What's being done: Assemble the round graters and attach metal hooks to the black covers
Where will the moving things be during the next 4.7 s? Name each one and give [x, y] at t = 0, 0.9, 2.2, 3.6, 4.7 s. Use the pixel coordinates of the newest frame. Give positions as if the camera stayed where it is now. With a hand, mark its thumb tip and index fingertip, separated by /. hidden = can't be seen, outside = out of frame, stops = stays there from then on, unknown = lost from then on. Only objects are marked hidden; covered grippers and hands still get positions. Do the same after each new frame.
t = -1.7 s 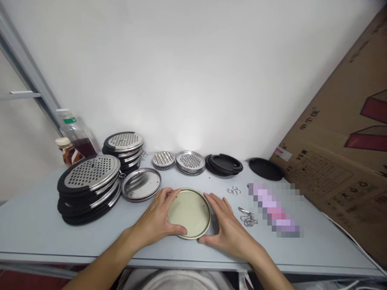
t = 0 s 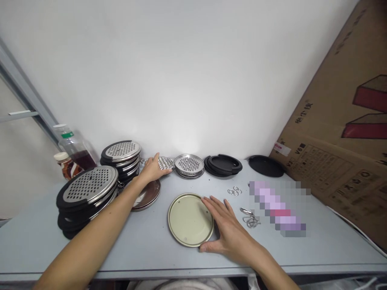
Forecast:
small toothed metal grater disc: [164, 163] [191, 226] [192, 221] [189, 219] [186, 221]
left hand: [171, 170]/[158, 153] [191, 254]/[191, 213] [192, 247]/[191, 214] [182, 249]/[179, 199] [183, 248]/[182, 204]

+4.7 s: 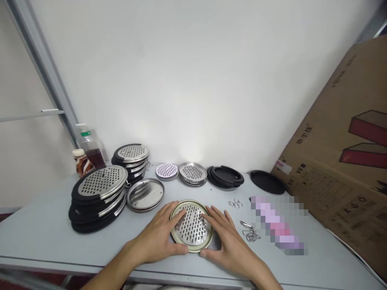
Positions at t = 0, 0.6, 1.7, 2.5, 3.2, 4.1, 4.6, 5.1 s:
perforated round steel lid: [193, 172] [193, 172] [198, 210] [194, 219] [193, 222] stops
left hand: [183, 254]/[185, 210] [182, 177]/[187, 177] [179, 207]/[177, 204] [180, 227]/[179, 203] [183, 248]/[182, 206] [180, 251]/[186, 214] stops
right hand: [203, 256]/[202, 214] [203, 258]/[202, 213] [208, 234]/[227, 196] [208, 252]/[213, 204] [204, 256]/[207, 205] [203, 250]/[203, 214] stops

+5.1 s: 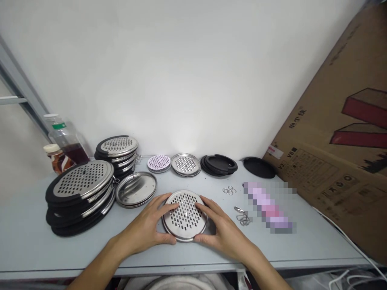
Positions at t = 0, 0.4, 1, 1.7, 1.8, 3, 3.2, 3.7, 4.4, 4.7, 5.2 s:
black round cover with half rim: [221, 163] [221, 163] [221, 163] [222, 161] [225, 160] [227, 205] [214, 208] [200, 218] [193, 215] stops
left hand: [174, 243]/[179, 206] [173, 240]/[178, 200] [172, 241]/[179, 204] [171, 239]/[177, 203] [171, 240]/[177, 203] [172, 238]/[178, 203] [172, 236]/[178, 203] [173, 241]/[177, 203] [182, 241]/[183, 205] [172, 232]/[175, 195] [169, 228]/[174, 194]
right hand: [197, 241]/[196, 203] [197, 243]/[196, 203] [215, 198]/[215, 180] [235, 156]/[236, 162] [240, 154]/[239, 159] [239, 192]/[236, 182] [225, 196]/[222, 186] [215, 245]/[213, 197] [202, 240]/[206, 194] [204, 241]/[205, 194] [209, 233]/[208, 194]

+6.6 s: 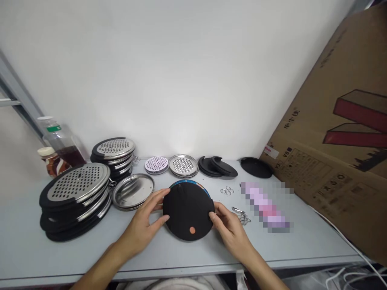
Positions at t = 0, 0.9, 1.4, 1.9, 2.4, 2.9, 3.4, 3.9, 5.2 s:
black round cover with half rim: [188, 211] [183, 219] stops
small metal hook ring: hidden hidden hidden hidden hidden hidden hidden [212, 194] [195, 189]
left hand: [166, 213]/[169, 191] [166, 210]/[173, 204] [167, 210]/[173, 206] [166, 209]/[172, 207] [166, 210]/[172, 207] [165, 210]/[172, 207] [166, 210]/[172, 207] [166, 210]/[173, 206] [194, 189]/[194, 188]
right hand: [211, 212]/[206, 210] [205, 213]/[212, 228] [204, 214]/[213, 229] [213, 211]/[214, 220] [246, 214]/[234, 204] [248, 215]/[234, 207] [236, 195]/[229, 195] [220, 197]/[212, 199] [201, 188]/[197, 185]

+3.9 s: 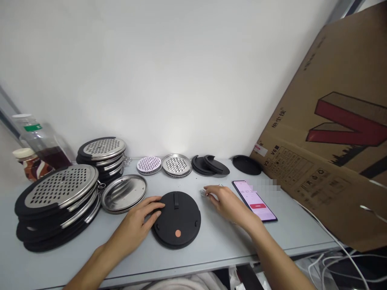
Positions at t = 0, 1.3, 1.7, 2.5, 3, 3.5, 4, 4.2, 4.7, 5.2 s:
small metal hook ring: [204, 193] [188, 188] [175, 191] [176, 194] [177, 189] [177, 195] stops
left hand: [158, 210]/[165, 206] [186, 188]/[186, 187] [174, 191]/[176, 187] [172, 192]/[175, 191] [174, 193]/[176, 187] [176, 197]/[180, 192] stops
right hand: [212, 195]/[204, 197] [193, 186]/[190, 184] [179, 193]/[177, 190] [176, 196]/[179, 197] [181, 191]/[178, 188] [180, 198]/[178, 200] [178, 199]/[182, 209] stops

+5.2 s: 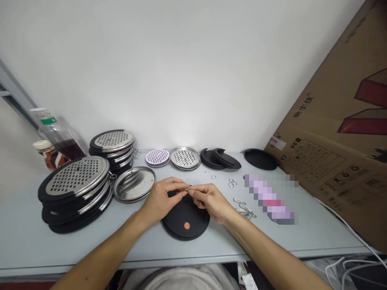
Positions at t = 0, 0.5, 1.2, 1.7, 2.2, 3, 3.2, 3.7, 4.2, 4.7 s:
small metal hook ring: [186, 189] [187, 189] [185, 188] [186, 184] [184, 184] [183, 184] [184, 184] [185, 185] [186, 184] [191, 182]
left hand: [184, 191]/[192, 188] [183, 190]/[188, 186] [185, 191]/[190, 189] [180, 186]/[185, 184] [179, 185]/[184, 185] [177, 185]/[183, 184] [177, 185]/[184, 185] [180, 187]/[188, 189] [181, 187]/[190, 187] [185, 190]/[188, 181]
right hand: [188, 191]/[191, 200] [189, 191]/[186, 195] [188, 192]/[185, 183] [191, 186]/[188, 185] [192, 186]/[185, 184] [193, 188]/[184, 185] [193, 187]/[184, 185] [191, 187]/[184, 189] [193, 187]/[187, 189] [199, 182]/[192, 179]

